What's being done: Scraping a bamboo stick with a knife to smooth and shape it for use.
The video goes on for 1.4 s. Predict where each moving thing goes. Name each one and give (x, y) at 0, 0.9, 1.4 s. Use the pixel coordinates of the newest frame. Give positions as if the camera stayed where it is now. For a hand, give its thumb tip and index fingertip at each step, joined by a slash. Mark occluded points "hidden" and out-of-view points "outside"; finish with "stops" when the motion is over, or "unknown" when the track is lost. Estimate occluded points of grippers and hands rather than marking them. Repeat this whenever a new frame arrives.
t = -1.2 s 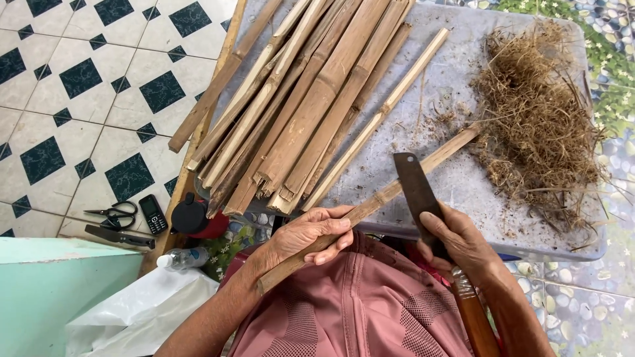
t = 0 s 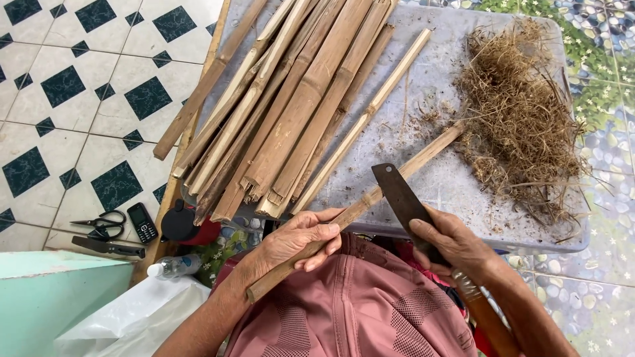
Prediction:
large knife with wooden handle: (446, 260) (459, 237) (440, 256)
right hand: (412, 222)/(405, 227) (429, 198)/(424, 210) (413, 215)/(410, 231)

